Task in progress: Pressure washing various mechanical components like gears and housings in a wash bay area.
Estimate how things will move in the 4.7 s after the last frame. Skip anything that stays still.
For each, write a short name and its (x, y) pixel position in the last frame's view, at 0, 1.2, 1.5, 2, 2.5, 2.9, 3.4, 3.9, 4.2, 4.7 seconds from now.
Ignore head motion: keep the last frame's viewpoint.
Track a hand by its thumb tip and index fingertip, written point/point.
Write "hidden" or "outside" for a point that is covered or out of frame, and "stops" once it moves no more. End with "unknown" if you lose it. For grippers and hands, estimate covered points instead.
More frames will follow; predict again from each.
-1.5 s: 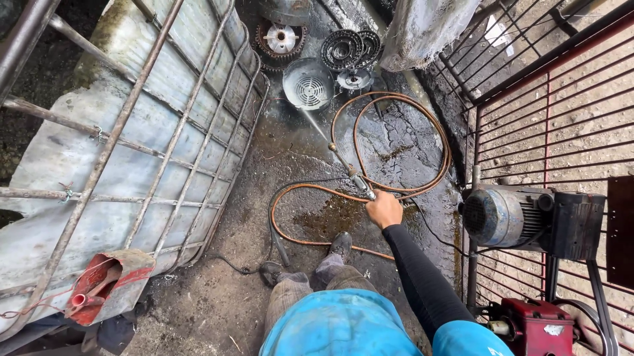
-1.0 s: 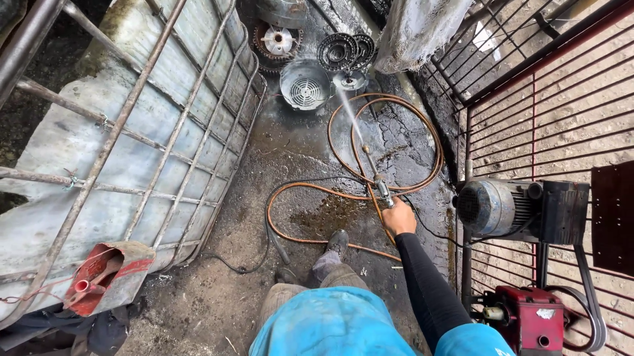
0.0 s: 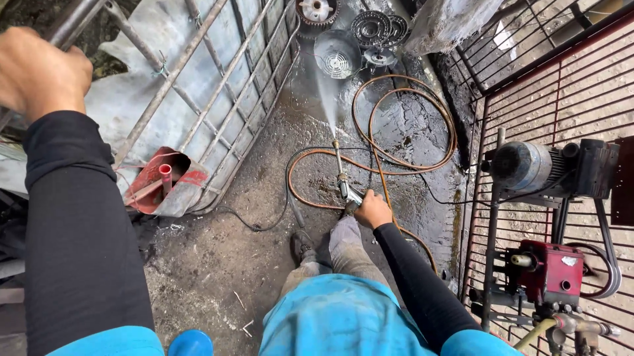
metal pressure washer spray gun: (343, 178) (382, 184) (378, 185) (399, 148) (422, 76) (432, 70) (457, 2) (444, 10) (453, 8) (452, 32)
orange pressure hose: (381, 163) (388, 166) (384, 163) (395, 147) (404, 117) (397, 106) (400, 56) (437, 33) (451, 35) (446, 48)
thin red wire: hidden hidden hidden hidden (309, 52) (309, 52) (309, 52) (331, 71) (351, 16) outside
right hand: (356, 205)/(366, 202) (402, 217)/(403, 210) (395, 219)/(400, 213) (413, 180)/(416, 171) (435, 103)/(434, 101) (441, 91)/(443, 96) (457, 25)/(454, 23) (461, 23)/(452, 23) (459, 28)/(454, 29) (461, 47)/(458, 47)

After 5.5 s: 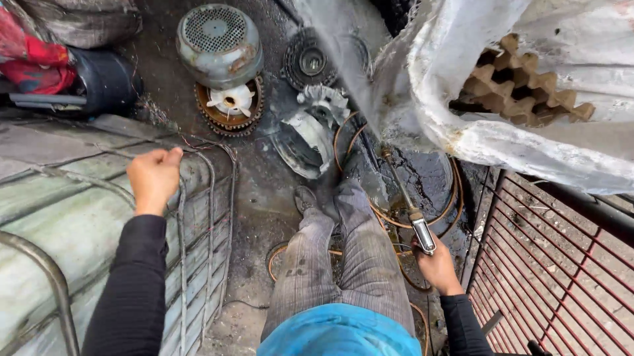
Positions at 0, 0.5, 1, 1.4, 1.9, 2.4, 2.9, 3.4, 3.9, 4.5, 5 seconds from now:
metal pressure washer spray gun: (411, 206) (401, 188) (345, 87) (361, 122) (370, 147) (374, 162) (375, 125) (375, 129) (377, 136) (363, 141) (362, 121)
orange pressure hose: (396, 223) (370, 219) (362, 179) (364, 193) (364, 211) (364, 217) (374, 189) (370, 185) (368, 188) (357, 189) (398, 177)
grey vented fan cover: (302, 144) (302, 144) (302, 144) (293, 145) (315, 178) (288, 168) stops
light grey fan impeller: (323, 104) (323, 104) (323, 104) (323, 104) (323, 104) (323, 104) (323, 104) (337, 98) (340, 139) stops
black ribbed motor end shield: (312, 60) (312, 60) (312, 60) (312, 60) (312, 60) (312, 60) (312, 60) (312, 60) (312, 60) (312, 60) (349, 87)
thin red wire: (184, 141) (238, 192) (251, 194) stops
left hand: (177, 147)/(162, 172) (220, 221)/(206, 215) (338, 153)/(321, 149) (326, 155)/(325, 158) (280, 174)/(280, 173) (295, 188)/(293, 185) (322, 88)/(308, 74) (329, 105)/(332, 98) (345, 168)/(348, 165) (330, 106)/(325, 108) (337, 107)/(330, 106)
right hand: (414, 248)/(413, 240) (398, 233)/(397, 222) (350, 122)/(351, 123) (360, 151)/(362, 149) (369, 180)/(369, 179) (372, 193)/(373, 191) (375, 158)/(377, 152) (373, 158)/(376, 154) (373, 165)/(376, 159) (362, 170)/(366, 167) (364, 157)/(368, 149)

